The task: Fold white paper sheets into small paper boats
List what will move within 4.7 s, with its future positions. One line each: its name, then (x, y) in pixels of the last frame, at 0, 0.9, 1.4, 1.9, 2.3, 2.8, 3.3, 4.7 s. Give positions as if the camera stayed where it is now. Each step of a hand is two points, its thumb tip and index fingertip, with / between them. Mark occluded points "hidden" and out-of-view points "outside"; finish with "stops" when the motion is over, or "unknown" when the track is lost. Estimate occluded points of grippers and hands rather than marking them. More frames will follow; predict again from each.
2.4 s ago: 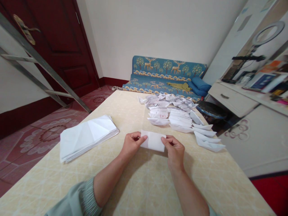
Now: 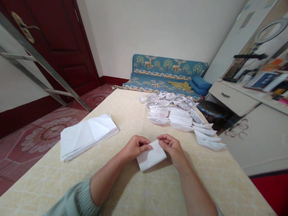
folded white paper sheet: (152, 155) (151, 149) (152, 149) (150, 143) (148, 135) (159, 142) (153, 145) (153, 151)
left hand: (153, 147)/(153, 149) (153, 143)/(150, 148) (153, 142)/(148, 148) (149, 137)/(144, 144) (146, 133)/(145, 138) (154, 143)/(153, 147) (144, 132)/(143, 142) (145, 141)/(147, 145)
right hand: (159, 142)/(158, 139) (158, 139)/(158, 140) (163, 136)/(162, 144) (154, 140)/(154, 141) (154, 139)/(154, 139) (168, 135)/(167, 139) (161, 138)/(161, 142) (160, 140)/(162, 146)

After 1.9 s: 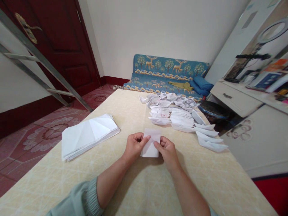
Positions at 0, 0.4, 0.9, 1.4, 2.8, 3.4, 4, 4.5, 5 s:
folded white paper sheet: (151, 143) (149, 136) (160, 143) (154, 146) (154, 152) (158, 149) (153, 139) (150, 147) (151, 140)
left hand: (150, 137)/(145, 145) (147, 134)/(146, 138) (155, 144)/(154, 148) (145, 133)/(144, 142) (146, 142)/(148, 146) (146, 138)/(142, 146) (144, 132)/(143, 141) (148, 136)/(147, 142) (143, 134)/(145, 137)
right hand: (155, 141)/(155, 142) (156, 140)/(155, 140) (169, 136)/(168, 139) (163, 139)/(163, 143) (161, 141)/(163, 147) (165, 138)/(167, 144) (161, 142)/(163, 147) (157, 143)/(156, 147) (164, 137)/(161, 142)

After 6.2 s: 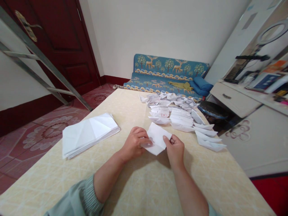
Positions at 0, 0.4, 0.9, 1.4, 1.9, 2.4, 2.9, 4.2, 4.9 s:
left hand: (150, 146)/(154, 142) (145, 148)/(155, 149) (148, 152)/(155, 151) (145, 152)/(153, 151) (150, 150)/(152, 150) (147, 146)/(144, 146) (151, 143)/(147, 146) (144, 145)/(141, 149) (143, 144)/(141, 148)
right hand: (164, 137)/(165, 140) (165, 138)/(167, 135) (160, 142)/(157, 139) (161, 147)/(159, 146) (161, 147)/(159, 146) (161, 147)/(159, 146) (161, 147)/(159, 146) (160, 150)/(159, 150) (160, 149)/(158, 149)

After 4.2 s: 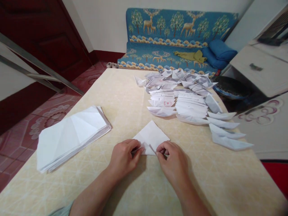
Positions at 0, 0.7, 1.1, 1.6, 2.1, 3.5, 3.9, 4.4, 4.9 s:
folded white paper sheet: (152, 138) (152, 138) (152, 138) (151, 138) (150, 138) (153, 136) (153, 136) (151, 137) (157, 162)
left hand: (142, 149)/(138, 153) (141, 147)/(138, 152) (140, 147)/(138, 152) (140, 147)/(138, 151) (142, 148)/(134, 137) (133, 135)/(133, 140) (143, 143)/(143, 147) (146, 145)/(143, 151) (146, 164)/(147, 164)
right hand: (161, 153)/(160, 153) (162, 152)/(160, 152) (160, 151)/(159, 151) (152, 153)/(148, 154) (154, 154)/(150, 156) (151, 150)/(151, 152) (148, 150)/(148, 151) (144, 150)/(144, 152) (180, 138)/(163, 140)

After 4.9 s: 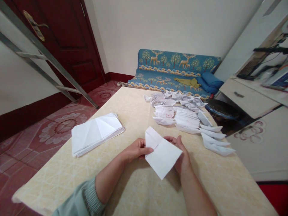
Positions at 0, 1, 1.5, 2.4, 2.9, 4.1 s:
folded white paper sheet: (161, 152) (153, 167) (155, 163) (154, 164) (155, 165) (156, 165)
left hand: (154, 150)/(153, 154) (153, 150)/(151, 156) (150, 150)/(151, 145) (149, 152)/(152, 151) (150, 159)/(154, 159) (152, 164)/(155, 164)
right hand: (177, 136)/(165, 138) (158, 152)/(158, 151) (161, 151)/(159, 153) stops

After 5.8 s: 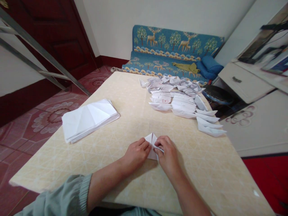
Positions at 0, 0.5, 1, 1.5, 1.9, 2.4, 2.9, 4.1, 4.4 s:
left hand: (149, 151)/(150, 150) (148, 155)/(151, 155) (150, 133)/(148, 137) (152, 133)/(149, 137) (151, 133)/(150, 134) (155, 132)/(152, 133) (151, 139)/(150, 135) (155, 132)/(150, 131) (150, 141)/(146, 137)
right hand: (159, 149)/(155, 147) (158, 152)/(148, 148) stops

